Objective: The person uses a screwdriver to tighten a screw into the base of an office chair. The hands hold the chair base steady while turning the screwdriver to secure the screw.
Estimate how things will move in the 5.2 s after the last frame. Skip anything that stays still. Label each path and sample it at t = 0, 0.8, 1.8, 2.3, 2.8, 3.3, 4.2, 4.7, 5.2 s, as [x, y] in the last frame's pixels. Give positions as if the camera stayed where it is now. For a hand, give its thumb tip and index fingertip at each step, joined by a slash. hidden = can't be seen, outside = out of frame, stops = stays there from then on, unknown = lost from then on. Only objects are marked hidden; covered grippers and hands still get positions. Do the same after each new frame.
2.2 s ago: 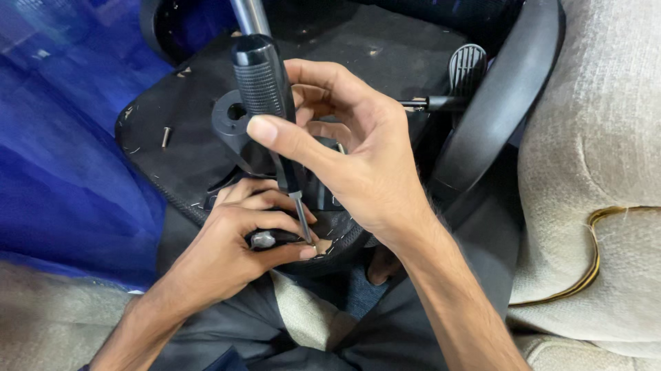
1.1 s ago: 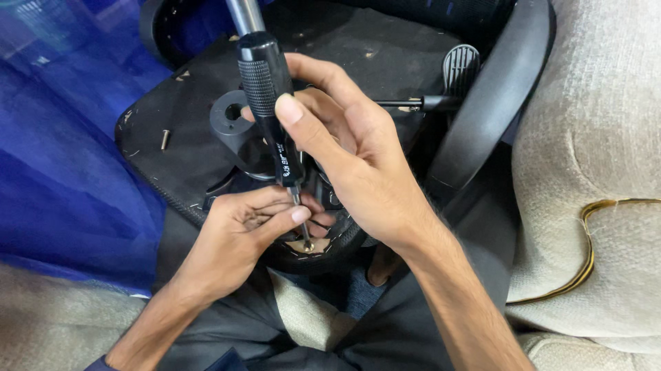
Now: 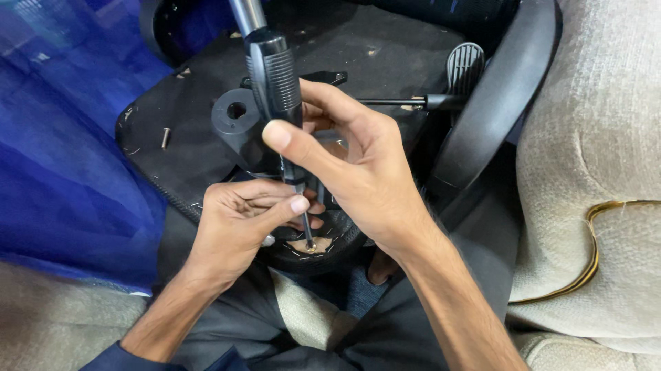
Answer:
right hand: [278, 135]/[274, 94] [276, 137]/[287, 90] [301, 104]/[283, 94] [296, 123]/[289, 99] [282, 115]/[288, 91] [264, 131]/[272, 95] [300, 111]/[274, 101] [295, 125]/[275, 117] [287, 102]/[265, 97]

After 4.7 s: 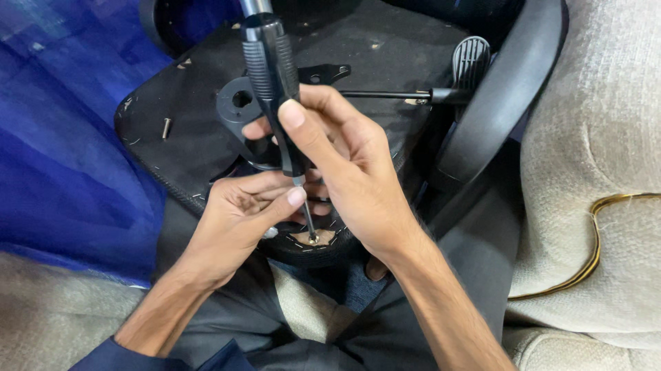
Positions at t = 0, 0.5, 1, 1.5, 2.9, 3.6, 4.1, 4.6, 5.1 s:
small metal screw: [314, 239] [314, 239] [316, 244] [311, 249] [306, 250] [302, 250] [304, 248] [302, 252] [309, 250]
left hand: [299, 194]/[317, 187] [307, 194]/[309, 189] [285, 168]/[304, 152] [276, 159]/[321, 161] [281, 157]/[312, 169] [283, 160]/[309, 163] [278, 155]/[310, 161] [272, 157]/[311, 168] [272, 154]/[313, 161]
right hand: [297, 119]/[276, 112] [289, 95]/[267, 91] [272, 108]/[283, 59] [305, 100]/[288, 77] [284, 121]/[279, 84] [255, 109]/[257, 75] [266, 100]/[254, 79] [278, 92]/[251, 111] [284, 92]/[259, 83]

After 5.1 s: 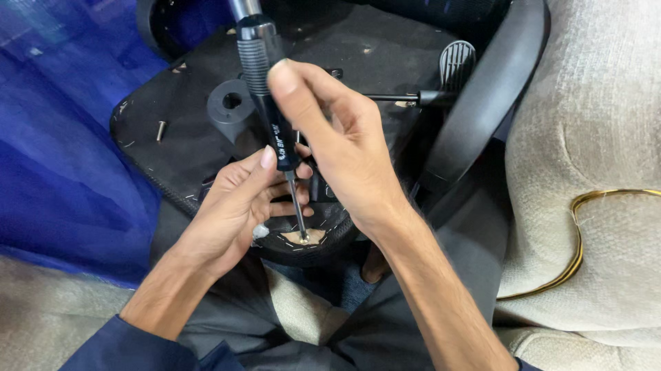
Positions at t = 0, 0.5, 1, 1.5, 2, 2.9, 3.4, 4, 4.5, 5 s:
black-handled screwdriver: [278, 127] [280, 125] [277, 124] [268, 124] [268, 126] [259, 128] stops
small metal screw: [305, 239] [308, 240] [298, 238] [289, 236] stops
left hand: [271, 148]/[310, 156] [270, 147]/[313, 166] [266, 153]/[303, 159] [262, 152]/[295, 156] [270, 160]/[295, 156] [249, 140]/[288, 148] [252, 142]/[292, 151] [247, 141]/[287, 150] stops
right hand: [282, 85]/[259, 79] [299, 77]/[262, 68] [275, 102]/[280, 65] [267, 100]/[261, 75] [258, 111]/[257, 85] [264, 80]/[237, 66] [265, 78]/[240, 63] [264, 66]/[238, 65] [270, 65]/[242, 52] [264, 63]/[246, 57]

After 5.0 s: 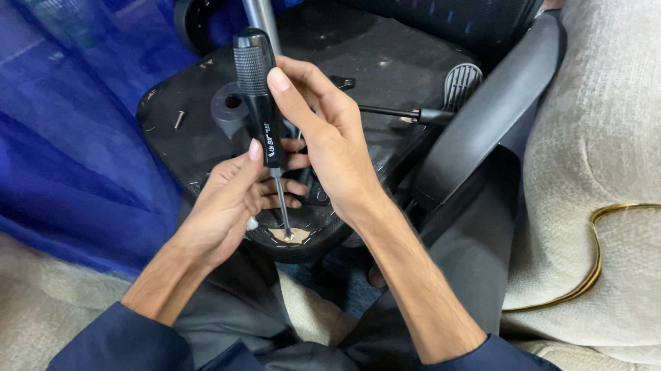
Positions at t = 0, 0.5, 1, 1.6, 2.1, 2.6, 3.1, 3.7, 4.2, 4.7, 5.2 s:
left hand: [254, 143]/[297, 150] [257, 150]/[293, 148] [259, 148]/[297, 144] [256, 147]/[292, 144] [255, 146]/[292, 141] [272, 161]/[287, 146] [257, 146]/[292, 143] [250, 143]/[291, 149] [281, 159]/[292, 151] [265, 147]/[293, 148] [268, 149]/[300, 148]
right hand: [273, 72]/[259, 65] [262, 75]/[251, 60] [274, 84]/[259, 58] [276, 77]/[258, 50] [273, 76]/[253, 44] [252, 77]/[247, 67] [285, 63]/[258, 47] [255, 75]/[251, 57] [258, 78]/[254, 43] [289, 68]/[252, 55] [289, 70]/[262, 60]

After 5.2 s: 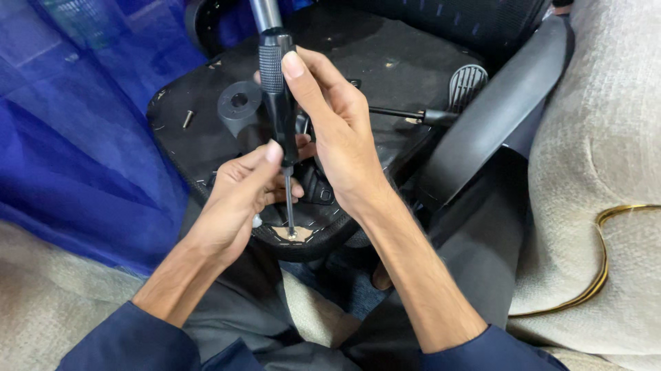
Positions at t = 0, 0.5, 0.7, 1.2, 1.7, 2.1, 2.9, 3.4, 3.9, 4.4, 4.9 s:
black-handled screwdriver: [284, 130] [287, 131] [289, 132] [287, 133] [281, 133] [282, 133] [270, 129] [272, 124] stops
left hand: [275, 147]/[306, 147] [278, 148]/[294, 149] [274, 148]/[297, 149] [279, 158]/[298, 152] [270, 149]/[298, 154] [258, 144]/[299, 151] [259, 142]/[298, 147] [247, 142]/[289, 142] [270, 148]/[284, 136] [272, 152]/[285, 140] [266, 143]/[297, 149]
right hand: [297, 67]/[271, 58] [284, 64]/[281, 36] [291, 77]/[286, 49] [278, 81]/[269, 59] [304, 68]/[256, 60] [289, 79]/[275, 63] [282, 81]/[256, 75] [269, 77]/[257, 64] [266, 94]/[265, 57] [263, 89]/[265, 71] [274, 87]/[262, 75]

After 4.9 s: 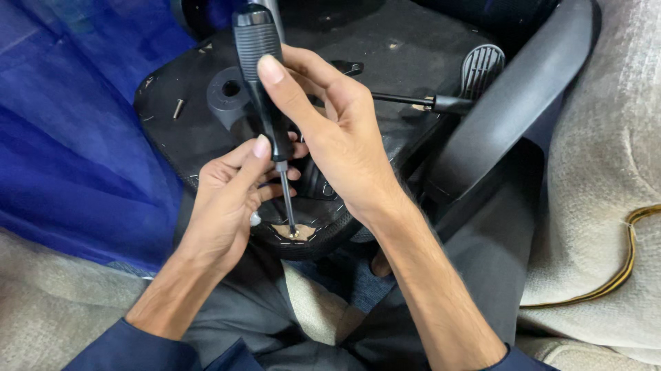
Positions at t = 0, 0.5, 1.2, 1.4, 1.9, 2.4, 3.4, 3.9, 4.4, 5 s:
black-handled screwdriver: [272, 116] [270, 117] [278, 115] [276, 118] [284, 118] [283, 118] [287, 117] [287, 120] [283, 116] [279, 117]
left hand: [262, 139]/[296, 144] [255, 132]/[299, 140] [273, 145]/[299, 141] [256, 136]/[300, 156] [280, 152]/[305, 144] [272, 144]/[307, 151] [281, 148]/[308, 146] [273, 140]/[307, 151] [267, 138]/[305, 150] [262, 134]/[306, 145]
right hand: [270, 78]/[256, 63] [278, 78]/[268, 49] [273, 80]/[262, 62] [264, 81]/[268, 52] [264, 90]/[262, 61] [270, 85]/[268, 53] [280, 78]/[273, 69] [279, 72]/[283, 58] [280, 68]/[280, 41] [287, 54]/[276, 38]

